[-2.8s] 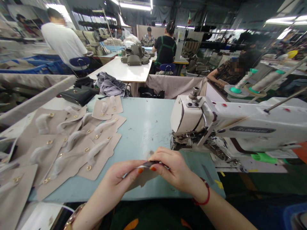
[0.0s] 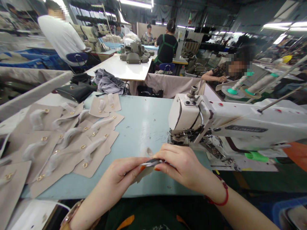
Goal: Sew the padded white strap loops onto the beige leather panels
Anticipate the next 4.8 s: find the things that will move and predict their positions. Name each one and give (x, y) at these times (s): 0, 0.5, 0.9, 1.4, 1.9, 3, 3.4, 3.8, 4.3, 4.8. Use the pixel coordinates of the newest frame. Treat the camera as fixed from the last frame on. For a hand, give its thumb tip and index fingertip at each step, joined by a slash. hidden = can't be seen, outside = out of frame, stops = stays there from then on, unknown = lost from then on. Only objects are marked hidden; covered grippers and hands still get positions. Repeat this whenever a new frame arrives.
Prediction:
right hand: (155, 167)/(154, 162) (156, 168)/(155, 164) (158, 164)/(159, 162) (157, 167)/(157, 161) (157, 167)/(158, 162) (155, 164)/(156, 159) (154, 166)/(155, 161) (158, 163)/(160, 162) stops

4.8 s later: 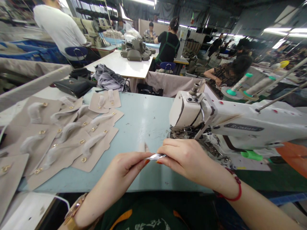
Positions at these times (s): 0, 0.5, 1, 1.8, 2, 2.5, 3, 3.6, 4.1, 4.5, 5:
beige leather panel with white strap: (148, 159) (144, 163) (140, 164) (139, 164) (140, 164) (140, 164) (140, 164) (139, 165) (138, 166) (139, 164) (140, 164)
purple-handled thread snips: hidden (166, 145) (157, 143) (156, 152) (157, 152) (157, 152) (161, 144) (158, 145) (157, 147) (152, 153) (153, 153)
left hand: (147, 160)/(155, 158) (141, 153)/(147, 147) (132, 149)/(136, 143) (137, 160)/(148, 153) (137, 160)/(149, 153) (139, 160)/(149, 152) (137, 157)/(145, 151) (129, 150)/(132, 142) (132, 155)/(137, 148) (134, 161)/(144, 155) (136, 161)/(146, 155)
right hand: (158, 160)/(160, 156) (163, 150)/(161, 146) (156, 147)/(152, 144) (148, 158)/(149, 155) (149, 158)/(150, 155) (149, 158)/(150, 155) (156, 147)/(154, 143) (151, 147)/(150, 142) (151, 150)/(149, 143) (149, 158)/(146, 156) (148, 159)/(147, 156)

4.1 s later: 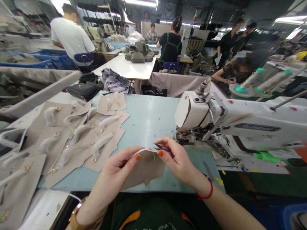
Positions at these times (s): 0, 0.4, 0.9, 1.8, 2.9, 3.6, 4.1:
beige leather panel with white strap: (145, 167) (147, 166) (148, 166) (148, 166) (149, 164) (151, 165) (160, 164)
purple-handled thread snips: (165, 149) (160, 155) (161, 155) (161, 155) (159, 156) (169, 151) (179, 176)
left hand: (140, 156)/(144, 150) (142, 163)/(151, 157) (143, 163)/(153, 157) (144, 164)/(154, 157) (147, 162)/(157, 156) (147, 161)/(155, 155) (162, 188)/(173, 182)
right hand: (158, 152)/(155, 144) (157, 160)/(154, 158) (156, 161)/(155, 158) (158, 160)/(156, 157) (158, 162)/(157, 156) (165, 156)/(164, 151) (172, 176)/(169, 183)

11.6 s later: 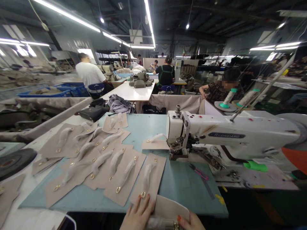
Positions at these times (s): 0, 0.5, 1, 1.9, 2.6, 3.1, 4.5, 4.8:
beige leather panel with white strap: (149, 180) (154, 175) hidden hidden (146, 171) stops
beige leather panel with white strap: (167, 216) (179, 213) (193, 208) (151, 177) (143, 160) (150, 153) (155, 144) (155, 144)
left hand: (143, 220)/(152, 196) (156, 174)/(157, 178) unknown

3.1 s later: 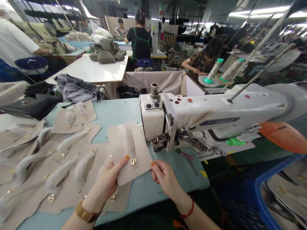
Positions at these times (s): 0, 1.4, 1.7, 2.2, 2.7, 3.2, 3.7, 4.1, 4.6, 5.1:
beige leather panel with white strap: (141, 128) (141, 128) (141, 128) (141, 128) (141, 128) (141, 128) (141, 128) (141, 128) (132, 138) (103, 149)
purple-handled thread snips: (184, 154) (184, 154) (184, 154) (184, 154) (184, 154) (184, 154) (184, 154) (179, 154) (187, 156) (149, 146)
beige leather panel with white strap: (129, 151) (135, 138) (134, 138) (134, 137) (132, 138) (129, 145) (132, 165) stops
right hand: (152, 162)/(153, 176) (152, 150)/(151, 162) (153, 149)/(150, 161) (152, 147)/(148, 156) (151, 147)/(146, 156) (152, 147)/(149, 158) (155, 147)/(160, 159) (181, 155)/(177, 154) (194, 161)/(187, 158) (150, 151)/(153, 150)

